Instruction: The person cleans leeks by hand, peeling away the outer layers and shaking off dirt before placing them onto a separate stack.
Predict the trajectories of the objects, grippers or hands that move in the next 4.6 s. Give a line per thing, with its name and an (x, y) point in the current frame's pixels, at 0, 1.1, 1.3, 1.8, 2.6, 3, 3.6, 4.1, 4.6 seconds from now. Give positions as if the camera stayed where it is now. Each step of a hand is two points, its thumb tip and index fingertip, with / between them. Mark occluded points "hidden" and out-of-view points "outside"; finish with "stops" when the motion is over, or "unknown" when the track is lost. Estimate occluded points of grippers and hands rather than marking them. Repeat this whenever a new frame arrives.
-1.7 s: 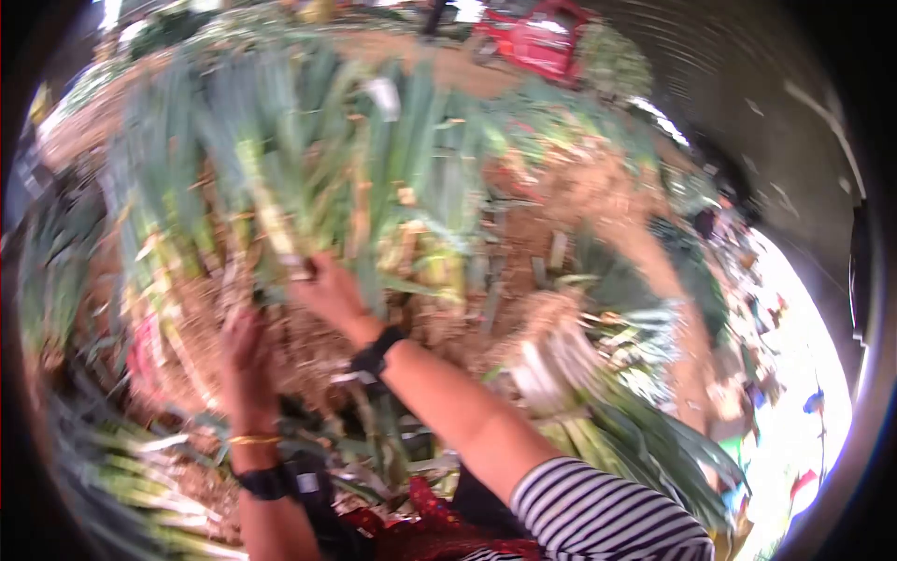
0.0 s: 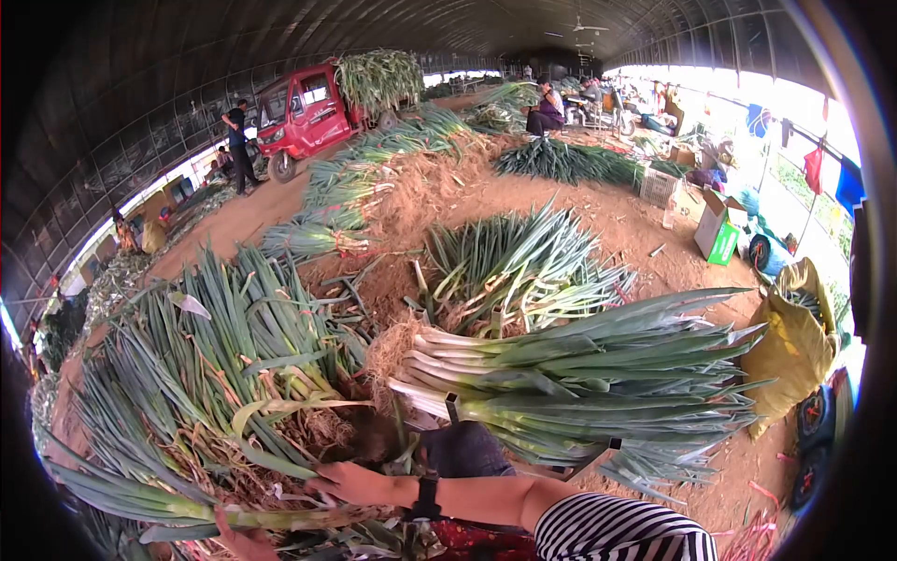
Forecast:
large leek with curved white stem: (196, 513) (194, 533) (195, 539) (216, 518) (214, 515) (212, 506) (226, 506) (209, 484) (188, 491)
outer leek leaf with pale sheath: hidden hidden hidden hidden hidden hidden hidden (247, 483) (274, 453)
left hand: (252, 515)/(234, 501) (228, 532)/(205, 520) (223, 537)/(202, 528) (260, 528)/(231, 507) (245, 517)/(232, 502) (236, 520)/(234, 505) (241, 514)/(224, 497) (212, 497)/(216, 484) (188, 491)/(186, 487)
right hand: (314, 481)/(315, 480) (358, 510)/(362, 504) (357, 506)/(353, 494) (293, 524)/(276, 512) (291, 534)/(271, 515) (292, 533)/(281, 519) (281, 504)/(280, 495) (281, 500)/(277, 482) (325, 485)/(314, 463)

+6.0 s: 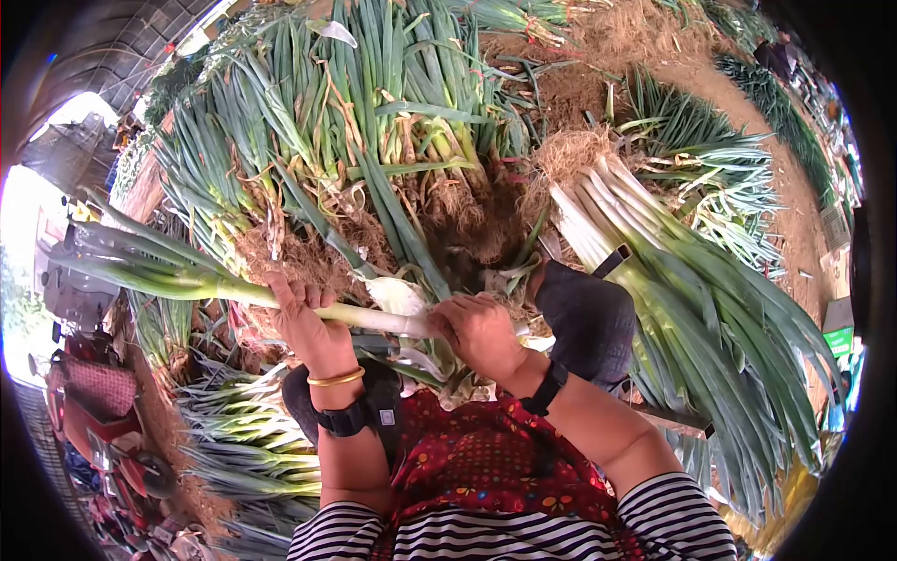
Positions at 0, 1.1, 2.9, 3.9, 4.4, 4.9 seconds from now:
large leek with curved white stem: (231, 286) (261, 260) (203, 311) (227, 289) (196, 357) (169, 364)
left hand: (270, 275)/(283, 277) (333, 279)/(302, 244) (201, 337)/(223, 336) (242, 306)/(256, 293) (154, 358)/(160, 340) (189, 343)/(213, 353)
right hand: (436, 322)/(445, 318) (456, 326)/(460, 324) (436, 387)/(435, 373) (447, 344)/(448, 332) outside (570, 150)/(581, 142)

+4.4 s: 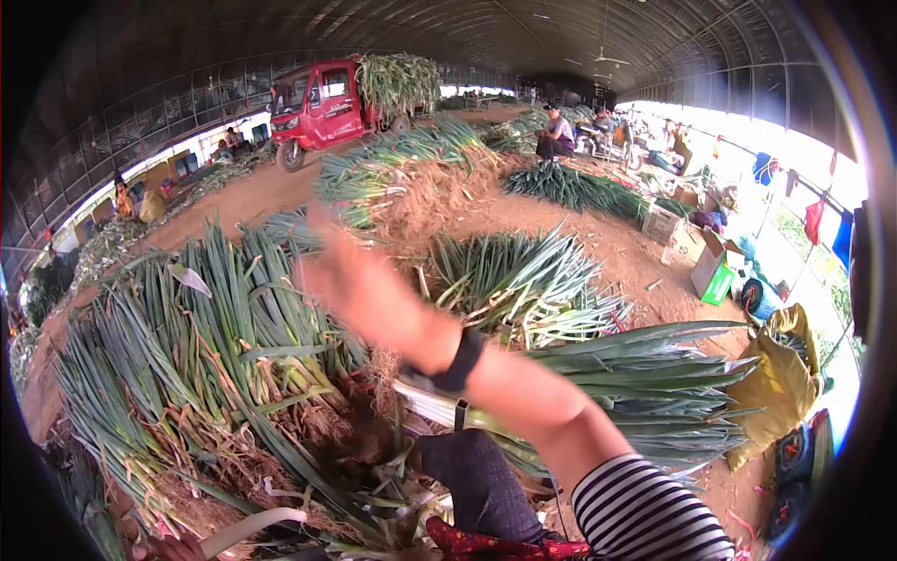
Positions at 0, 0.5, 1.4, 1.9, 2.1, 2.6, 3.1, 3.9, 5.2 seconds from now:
large leek with curved white stem: (189, 553) (170, 554) (160, 534) (130, 499) (137, 437) (367, 339) (505, 364) (497, 384) (496, 392)
left hand: (155, 553)/(155, 540) (181, 541)/(201, 549) (193, 518)/(192, 504) (130, 475)/(140, 480) (158, 418)/(163, 407) (407, 346)/(398, 336) (466, 384)/(467, 352) (412, 446)/(405, 429) (428, 383)/(409, 374)
right hand: (311, 293)/(323, 223) (372, 371)/(378, 362) (331, 507)/(321, 489) (429, 469)/(411, 445) (455, 388)/(438, 365) (476, 324)/(445, 298) (550, 371)/(533, 350) (519, 402)/(509, 384) (516, 404)/(502, 385)

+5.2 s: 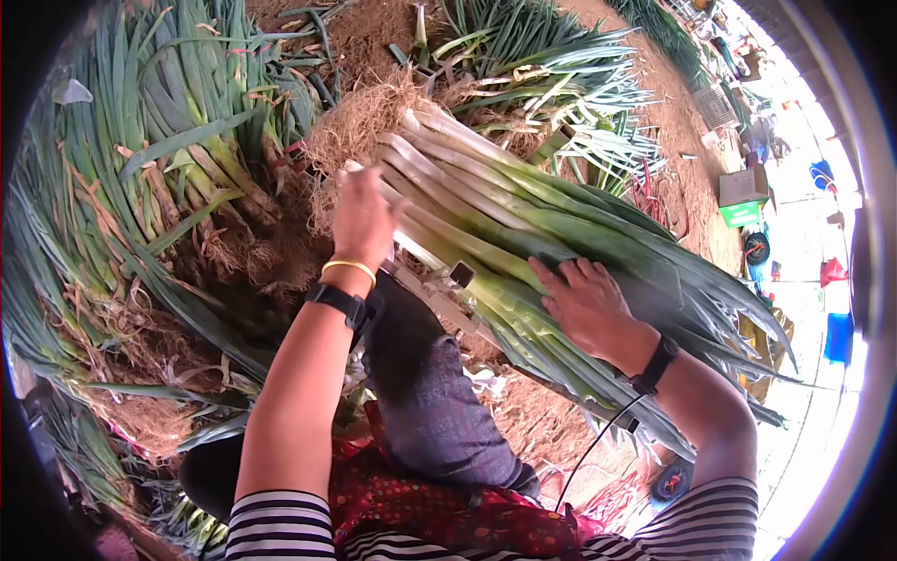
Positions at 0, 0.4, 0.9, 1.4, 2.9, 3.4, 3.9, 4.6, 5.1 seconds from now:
long leek with green leaves: hidden hidden hidden hidden (102, 441) (113, 475) (125, 474) (101, 479) (101, 465)
left hand: (402, 201)/(371, 176) (423, 229)/(418, 198) (288, 361)/(269, 315) (124, 424)/(132, 399) (97, 472)/(95, 442) (85, 466)/(91, 463) (86, 483)/(92, 480) (86, 489)/(76, 467) (93, 466)/(79, 441)
right hand: (551, 303)/(539, 259) (533, 317)/(533, 267) (523, 345)/(513, 289) (154, 392)/(151, 362) (138, 449)/(134, 421) (186, 502)/(177, 472) (321, 474)/(308, 461) (163, 508)/(129, 474) (111, 475)/(116, 463)

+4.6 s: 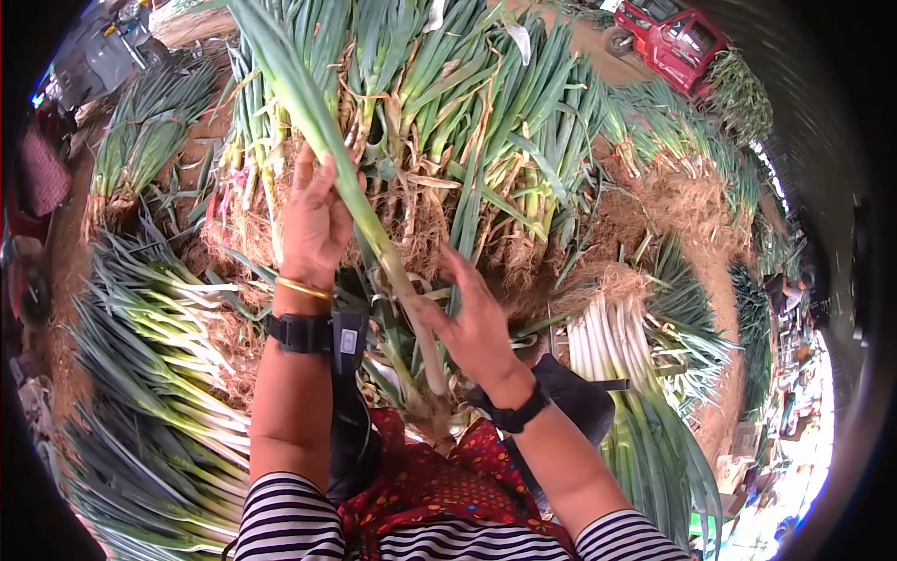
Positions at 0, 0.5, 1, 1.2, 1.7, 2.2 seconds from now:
long leek with green leaves: (350, 189) (409, 200) (344, 192) (327, 197) (408, 216) (413, 225)
narrow outer leek leaf: hidden (438, 151) (450, 266) (458, 405) (431, 390) (431, 390)
left hand: (324, 156)/(327, 139) (414, 189)/(411, 164) (340, 162)/(345, 144) (309, 154)/(329, 139) (414, 190)/(428, 179) (418, 199)/(430, 185)
right hand: (422, 298)/(451, 250) (422, 220)/(428, 226) (467, 357)/(466, 356) (492, 404)/(490, 392) (424, 239)/(418, 232) (424, 248)/(413, 249)

